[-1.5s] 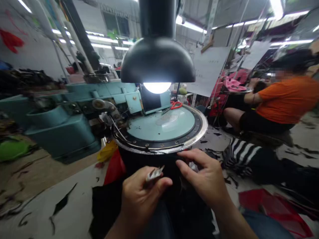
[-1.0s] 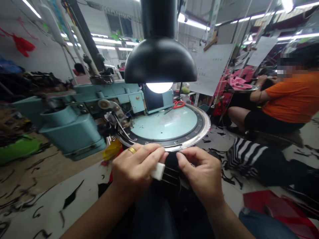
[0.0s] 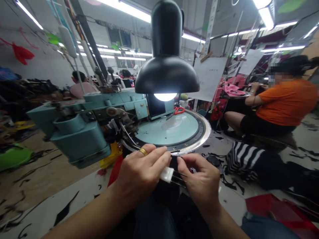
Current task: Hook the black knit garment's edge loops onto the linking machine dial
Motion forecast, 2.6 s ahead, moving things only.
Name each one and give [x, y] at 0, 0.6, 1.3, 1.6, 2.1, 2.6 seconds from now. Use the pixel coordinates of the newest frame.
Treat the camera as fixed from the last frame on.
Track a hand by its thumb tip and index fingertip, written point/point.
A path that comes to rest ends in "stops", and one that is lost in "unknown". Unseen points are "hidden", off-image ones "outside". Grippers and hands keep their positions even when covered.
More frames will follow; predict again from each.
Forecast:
black knit garment: [167, 189] [167, 190] [156, 179] [158, 183] [166, 188] [167, 189]
white three-pronged transfer tool: [168, 175] [173, 174] [148, 153] [152, 156] [162, 172] [162, 174]
left hand: [168, 161]/[170, 157] [173, 160]/[175, 156] [159, 153]/[158, 154] [155, 150]/[159, 148] [164, 158]/[168, 156] [164, 159]/[168, 158]
right hand: [181, 159]/[180, 161] [182, 157]/[180, 159] [197, 179]/[194, 179] [192, 172]/[187, 172] [175, 160]/[173, 162] [178, 164]/[175, 163]

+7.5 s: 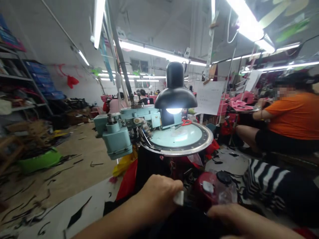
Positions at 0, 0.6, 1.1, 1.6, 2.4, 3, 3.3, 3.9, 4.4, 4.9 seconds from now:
black knit garment: [187, 222] [193, 201] [185, 194] [185, 194] [183, 194] [187, 198] [187, 197] [187, 202] [191, 205] [190, 202]
white three-pronged transfer tool: [179, 197] [171, 179] [163, 162] [164, 158] [171, 163] [172, 165] [170, 161] [171, 163] [175, 151] [179, 148]
left hand: [175, 204]/[173, 202] [179, 185]/[175, 183] [178, 165]/[175, 166] [177, 158]/[179, 161] [173, 156]/[175, 154] [174, 156]/[176, 154] [173, 155]/[174, 155] [172, 155]/[175, 156] [173, 149]/[172, 153] [175, 149]/[172, 155]

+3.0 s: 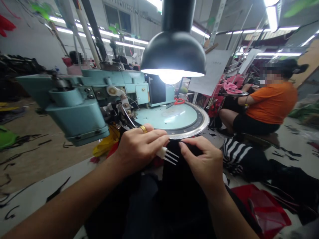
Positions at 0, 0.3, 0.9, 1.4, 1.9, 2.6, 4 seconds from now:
black knit garment: [182, 193] [181, 191] [182, 196] [185, 198] [185, 195] [184, 189] [186, 179]
white three-pronged transfer tool: [163, 153] [161, 149] [162, 151] [167, 135] [171, 132] [171, 130] [132, 133]
left hand: [166, 143]/[169, 140] [165, 141]/[166, 142] [163, 141]/[167, 142] [164, 133]/[163, 138] [167, 133]/[163, 141] [170, 133]/[163, 140] [165, 134]/[157, 143]
right hand: [184, 143]/[183, 143] [180, 148]/[178, 146] [180, 147]/[178, 144] [183, 142]/[182, 142] [189, 141]/[187, 141] [188, 141]/[186, 142] [210, 145]/[207, 145]

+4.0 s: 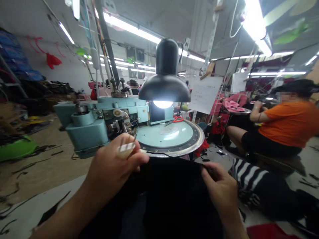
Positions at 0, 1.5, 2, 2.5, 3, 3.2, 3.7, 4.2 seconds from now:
black knit garment: [174, 199] [185, 180] [191, 172] [191, 172] [200, 162] [201, 160] [205, 156] [205, 154]
white three-pronged transfer tool: [126, 150] [179, 136] [180, 137] [183, 136] [185, 134] [185, 134] [190, 131] [195, 128]
left hand: [154, 152]/[149, 159] [184, 147]/[178, 147] [193, 149]/[182, 145] [191, 143]/[186, 144] [196, 146]/[187, 143] [195, 143]/[188, 143] [198, 137]/[191, 139] [202, 133]/[194, 135]
right hand: [204, 164]/[201, 163] [204, 155]/[206, 156] [201, 150]/[199, 148] [219, 170]/[220, 175] [207, 150]/[202, 149] [206, 143]/[204, 141] [205, 138]/[205, 137] [204, 132]/[204, 132]

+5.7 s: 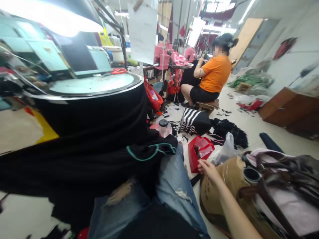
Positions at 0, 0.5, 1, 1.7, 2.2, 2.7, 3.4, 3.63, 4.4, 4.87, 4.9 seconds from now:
black knit garment: hidden [103, 146] [80, 174] [114, 169] [102, 170] [91, 148] [63, 151] [45, 141] [53, 126] stops
white three-pronged transfer tool: hidden [126, 158] [0, 238] outside [39, 211] [67, 173] [39, 128] [30, 125] [33, 121] stops
right hand: [198, 161]/[197, 162] [157, 157]/[157, 156] [155, 166]/[154, 167] [150, 143]/[144, 140] [127, 150]/[127, 154] [114, 160]/[104, 160] [88, 124]/[83, 127] [82, 118]/[72, 119] [82, 114]/[78, 112] stops

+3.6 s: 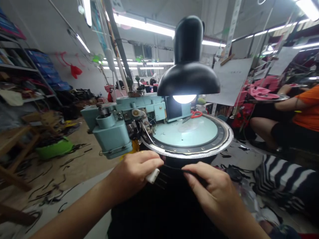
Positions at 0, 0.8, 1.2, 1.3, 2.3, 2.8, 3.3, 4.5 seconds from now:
black knit garment: [162, 202] [166, 180] [166, 179] [166, 179] [157, 199] [161, 188] [165, 182] [155, 201]
white three-pronged transfer tool: [154, 177] [155, 172] [153, 171] [153, 171] [157, 161] [154, 170] [153, 171] [155, 162]
left hand: [158, 165]/[164, 165] [157, 160]/[162, 158] [158, 160]/[162, 158] [158, 160]/[162, 158] [160, 156]/[164, 155] [156, 160]/[163, 158] [156, 160]/[162, 158] [161, 156]/[165, 156]
right hand: [188, 177]/[179, 175] [182, 166]/[180, 163] [183, 166]/[179, 162] [183, 166]/[180, 162] [183, 179]/[178, 172] [185, 168]/[180, 165] [185, 165]/[181, 163] [185, 173]/[181, 170]

